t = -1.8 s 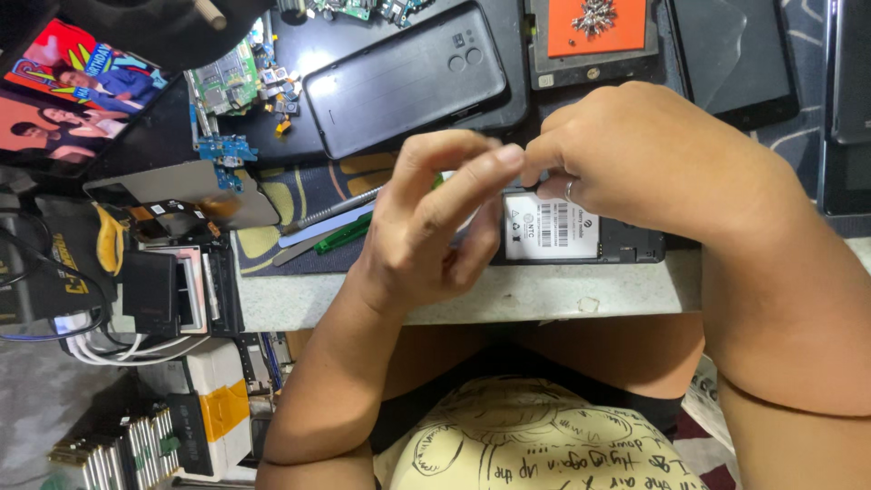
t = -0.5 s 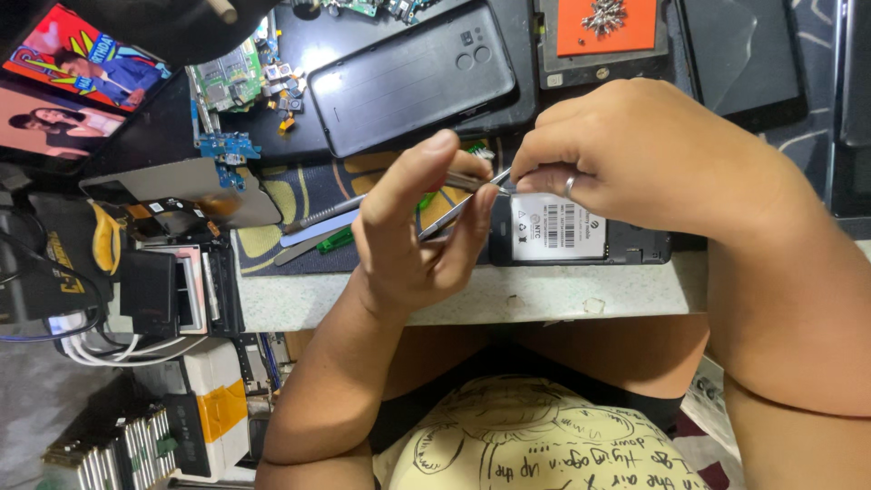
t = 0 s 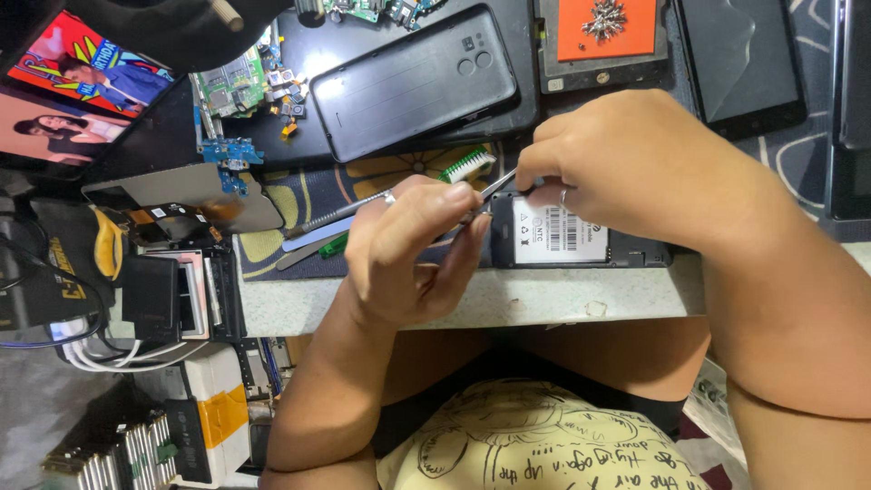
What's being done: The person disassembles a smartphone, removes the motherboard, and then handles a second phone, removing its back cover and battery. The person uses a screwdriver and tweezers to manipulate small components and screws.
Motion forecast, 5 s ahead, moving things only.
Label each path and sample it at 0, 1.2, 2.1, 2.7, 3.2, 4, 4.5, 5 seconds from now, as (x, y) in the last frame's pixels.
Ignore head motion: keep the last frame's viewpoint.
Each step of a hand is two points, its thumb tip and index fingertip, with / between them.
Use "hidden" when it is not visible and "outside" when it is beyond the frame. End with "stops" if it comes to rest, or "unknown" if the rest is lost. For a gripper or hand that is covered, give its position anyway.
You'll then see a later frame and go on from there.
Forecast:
small silver precision screwdriver: (479, 208) hidden hidden hidden hidden hidden hidden (481, 191)
left hand: (479, 206)/(448, 187) (497, 199)/(500, 174) (511, 203)/(542, 177) (522, 196)/(531, 179) (506, 200)/(517, 172) (506, 192)/(523, 171) (509, 189)/(503, 158) (502, 193)/(458, 159)
right hand: (542, 197)/(534, 184) (565, 177)/(564, 162) (569, 180)/(559, 159) (567, 176)/(566, 162) (570, 172)/(559, 160) (549, 186)/(540, 170) (538, 188)/(539, 167) (537, 204)/(535, 184)

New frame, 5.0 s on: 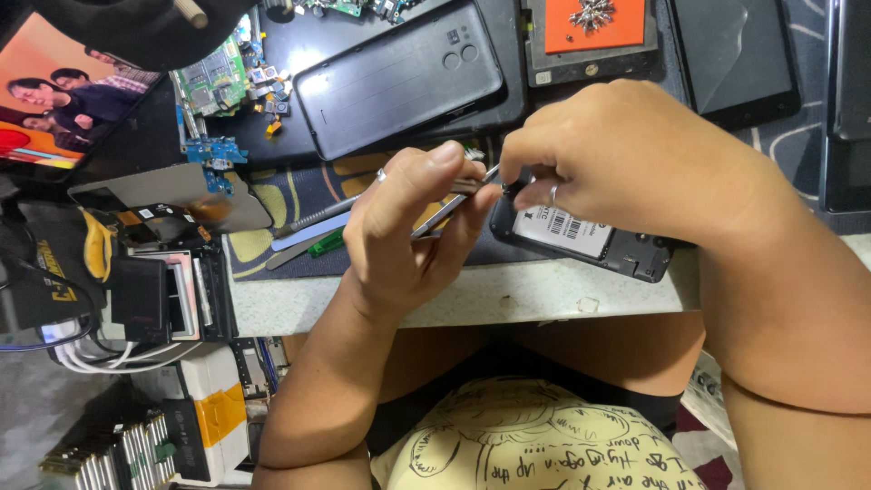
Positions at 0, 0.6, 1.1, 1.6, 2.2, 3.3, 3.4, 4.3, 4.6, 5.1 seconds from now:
small silver precision screwdriver: (470, 186) (461, 186) (471, 202) (484, 198) hidden hidden hidden (486, 197) (496, 201) hidden
left hand: (493, 188)/(443, 155) (484, 188)/(423, 152) (474, 196)/(454, 162) (470, 193)/(470, 173) (488, 200)/(506, 177) (487, 193)/(499, 172) (484, 192)/(495, 171) (470, 190)/(486, 161) (472, 194)/(499, 164) (488, 190)/(500, 167)
right hand: (531, 198)/(529, 178) (527, 200)/(525, 176) (547, 181)/(542, 165) (549, 186)/(539, 163) (548, 184)/(550, 162) (556, 177)/(555, 164) (559, 175)/(561, 163) (549, 155)/(553, 150) (547, 177)/(538, 178) (552, 183)/(534, 168)

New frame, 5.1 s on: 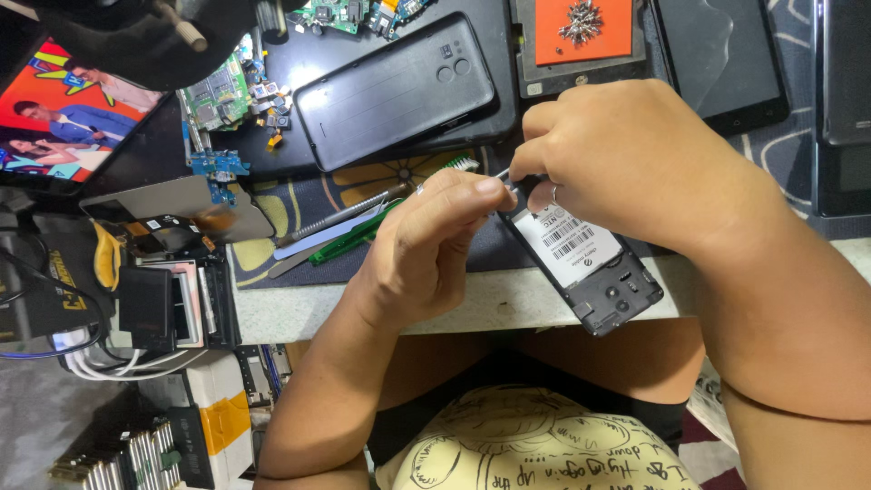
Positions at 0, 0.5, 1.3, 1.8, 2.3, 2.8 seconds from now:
left hand: (482, 202)/(489, 180) (482, 202)/(494, 178) (498, 199)/(486, 163) (499, 201)/(489, 175) (492, 203)/(492, 179) (500, 199)/(489, 170)

